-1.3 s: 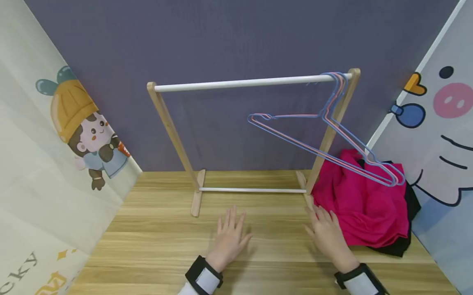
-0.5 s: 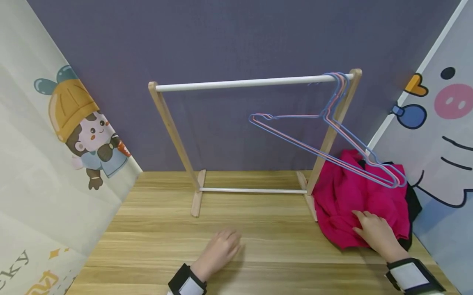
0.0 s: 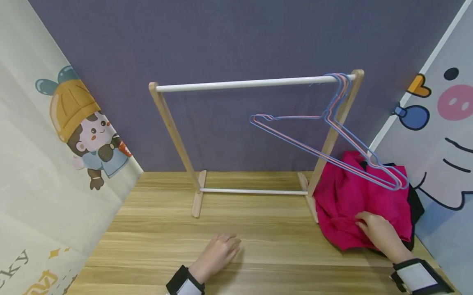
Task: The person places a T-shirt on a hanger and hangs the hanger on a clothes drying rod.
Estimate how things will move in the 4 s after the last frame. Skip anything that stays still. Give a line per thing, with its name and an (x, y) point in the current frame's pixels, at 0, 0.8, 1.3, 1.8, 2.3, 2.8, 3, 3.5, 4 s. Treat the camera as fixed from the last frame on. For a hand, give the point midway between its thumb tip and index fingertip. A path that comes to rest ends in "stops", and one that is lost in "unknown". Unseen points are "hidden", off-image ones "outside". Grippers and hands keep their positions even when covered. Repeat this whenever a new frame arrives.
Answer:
magenta T-shirt: (364, 203) (355, 206) (347, 210) (323, 218) (301, 213) (279, 218) (274, 228) (272, 240) (278, 242)
left hand: (242, 247) (242, 246) (245, 243) (255, 224) (254, 200) (234, 183) (234, 185) (250, 192) (268, 195)
right hand: (361, 224) (363, 198) (350, 186) (325, 181) (297, 170) (287, 175) (288, 193) (285, 208) (265, 199)

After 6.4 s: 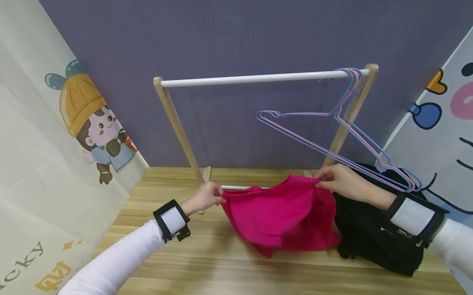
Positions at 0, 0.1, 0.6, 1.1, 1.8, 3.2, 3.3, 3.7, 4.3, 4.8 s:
magenta T-shirt: (282, 216) (278, 213) (263, 203) (271, 222) (276, 239) (279, 243) stops
blue wire hanger: (336, 126) (336, 126) (336, 126) (336, 126) (336, 126) (331, 125) (329, 125) (319, 124) (321, 120) (318, 173)
left hand: (225, 202) (220, 194) (199, 173) (221, 199) (238, 205) (237, 219) (237, 219) (234, 220) (230, 222) (229, 221)
right hand: (318, 184) (316, 186) (308, 179) (327, 204) (337, 189) (344, 124) (343, 122) (335, 122) (337, 121) (338, 168)

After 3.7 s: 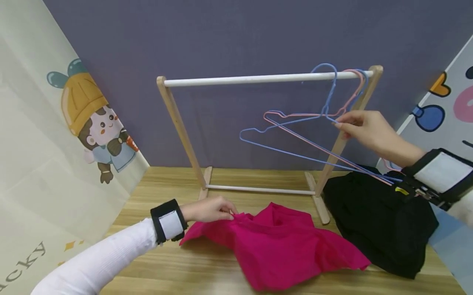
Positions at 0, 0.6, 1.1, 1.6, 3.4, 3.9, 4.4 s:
blue wire hanger: (324, 125) (326, 121) (323, 175) (329, 183) (294, 205) (279, 206) (266, 206)
left hand: (237, 221) (233, 223) (232, 222) (229, 222) (241, 226) (255, 221) (262, 209)
right hand: (340, 123) (342, 122) (343, 170) (347, 181) (307, 207) unknown

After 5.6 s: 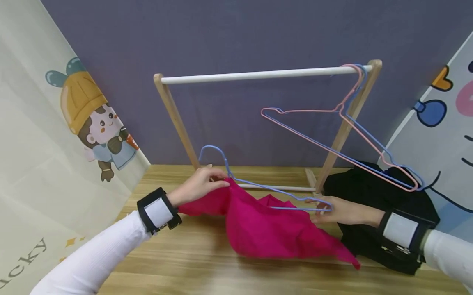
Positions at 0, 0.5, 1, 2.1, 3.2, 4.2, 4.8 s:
magenta T-shirt: (268, 225) (258, 223) (257, 222) (266, 220) (265, 221) (261, 225) (248, 213)
blue wire hanger: (234, 182) (224, 178) (223, 178) (233, 188) (256, 188) (260, 186) (233, 159)
left hand: (231, 185) (225, 180) (222, 181) (233, 191) (255, 189) (232, 176) (217, 148)
right hand: (313, 214) (288, 211) (302, 223) (311, 203) (286, 202) (297, 224) (263, 207)

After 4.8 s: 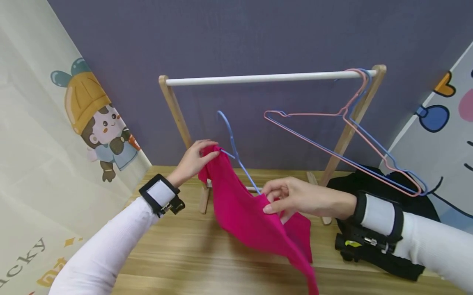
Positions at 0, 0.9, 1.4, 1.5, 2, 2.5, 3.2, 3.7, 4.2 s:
magenta T-shirt: (253, 216) (208, 200) (205, 204) (207, 205) (200, 200) (190, 205) (196, 182) stops
blue wire hanger: (236, 161) (194, 111) (189, 119) (190, 124) (187, 126) stops
left hand: (220, 150) (175, 174) (164, 185) (164, 188) (162, 188) (197, 200) (265, 217) (283, 218) (283, 226)
right hand: (267, 210) (201, 147) (191, 153) (191, 157) (184, 167) (172, 168) (246, 177) (310, 194) (357, 207)

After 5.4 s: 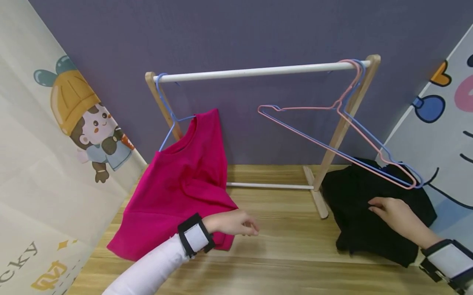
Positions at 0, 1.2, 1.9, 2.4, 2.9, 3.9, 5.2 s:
black T-shirt: (375, 215) (339, 203) (313, 191) (281, 181) (256, 200) (259, 214) (253, 206)
left hand: (260, 237) (265, 219) (273, 191) (245, 157) (226, 153) (248, 166) (215, 158)
right hand: (375, 210) (358, 154) (331, 128) (306, 116) (296, 151) (279, 191) (306, 183)

